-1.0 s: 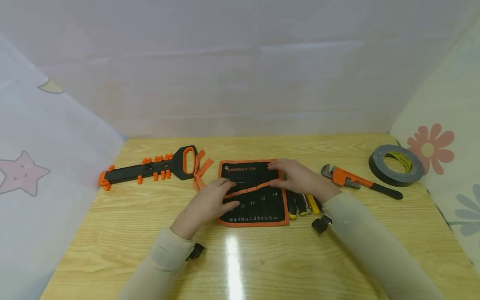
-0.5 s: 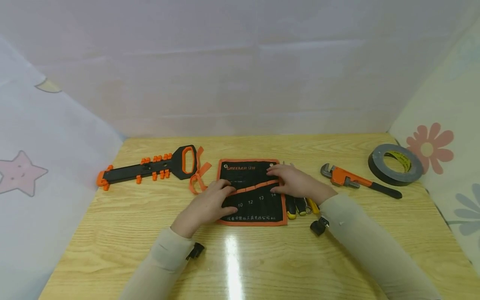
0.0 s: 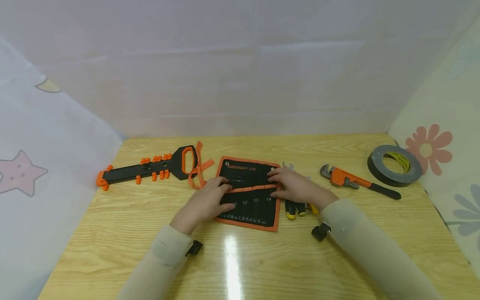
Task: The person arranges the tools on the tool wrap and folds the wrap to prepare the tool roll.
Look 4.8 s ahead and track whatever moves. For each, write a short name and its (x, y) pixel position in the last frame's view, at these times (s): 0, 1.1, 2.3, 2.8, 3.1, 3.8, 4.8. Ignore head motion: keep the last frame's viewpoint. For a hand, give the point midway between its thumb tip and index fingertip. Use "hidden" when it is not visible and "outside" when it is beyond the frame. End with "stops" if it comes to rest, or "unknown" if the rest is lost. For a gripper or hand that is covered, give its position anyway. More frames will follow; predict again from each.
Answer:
right hand: (263, 188) (261, 201) (257, 186) (259, 192) (259, 195) (260, 202) (263, 207)

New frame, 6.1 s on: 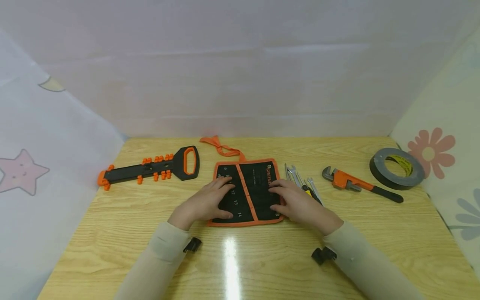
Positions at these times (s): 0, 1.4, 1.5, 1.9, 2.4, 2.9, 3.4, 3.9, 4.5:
black screwdriver with yellow end cap: (287, 172) (289, 195) (289, 195) (287, 196) (286, 194) (287, 193) (285, 193) (292, 190) (298, 186)
right hand: (263, 200) (284, 200) (283, 200) (281, 201) (280, 200) (282, 198) (281, 201) (287, 197) (294, 192)

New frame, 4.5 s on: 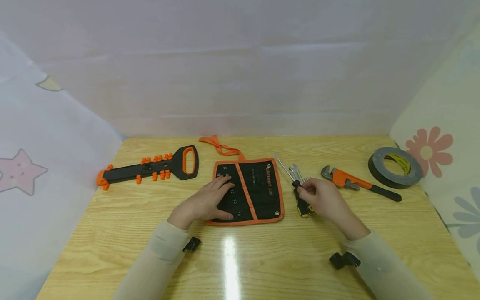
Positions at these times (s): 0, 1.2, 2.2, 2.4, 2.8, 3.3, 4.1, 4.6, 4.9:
black screwdriver with yellow end cap: (297, 185) (294, 191) (294, 199) (294, 201) (292, 205) (287, 205) (277, 207) (271, 208) (268, 208)
right hand: (293, 191) (291, 192) (293, 201) (293, 202) (291, 206) (286, 207) (278, 207) (274, 208) (271, 209)

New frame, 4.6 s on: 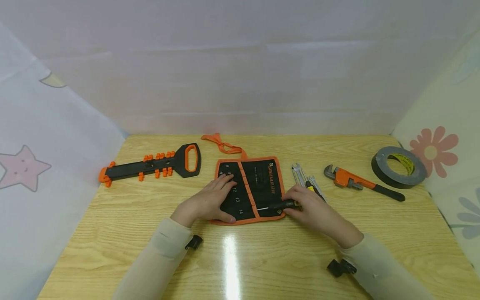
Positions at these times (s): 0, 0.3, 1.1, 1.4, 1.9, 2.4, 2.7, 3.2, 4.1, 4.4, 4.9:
black screwdriver with yellow end cap: (274, 207) (271, 207) (266, 209) (265, 209) stops
right hand: (277, 207) (273, 207) (267, 209) (266, 208) (264, 210) (262, 210) (259, 211) (259, 212) (261, 214) (261, 213) (264, 211)

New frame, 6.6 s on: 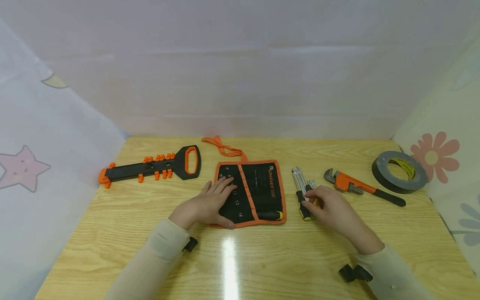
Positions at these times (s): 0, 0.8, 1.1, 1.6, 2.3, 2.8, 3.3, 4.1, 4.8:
black screwdriver with yellow handle patches: (300, 197) (299, 197) (299, 197) (301, 194) (297, 191) (292, 193) (289, 198) (277, 199) (268, 199)
right hand: (298, 201) (295, 208) (294, 210) (298, 207) (300, 200) (297, 197) (294, 198) (284, 197) (274, 198)

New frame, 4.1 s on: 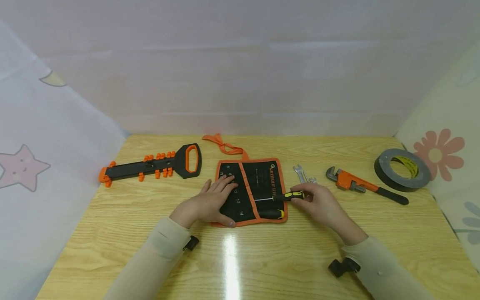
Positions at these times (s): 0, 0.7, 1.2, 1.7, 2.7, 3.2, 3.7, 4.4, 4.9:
black screwdriver with yellow handle patches: (278, 197) (269, 198) (264, 199) (260, 200) stops
right hand: (286, 196) (275, 197) (271, 198) (267, 199) (265, 198) (263, 197) (264, 198) (262, 197) (260, 196)

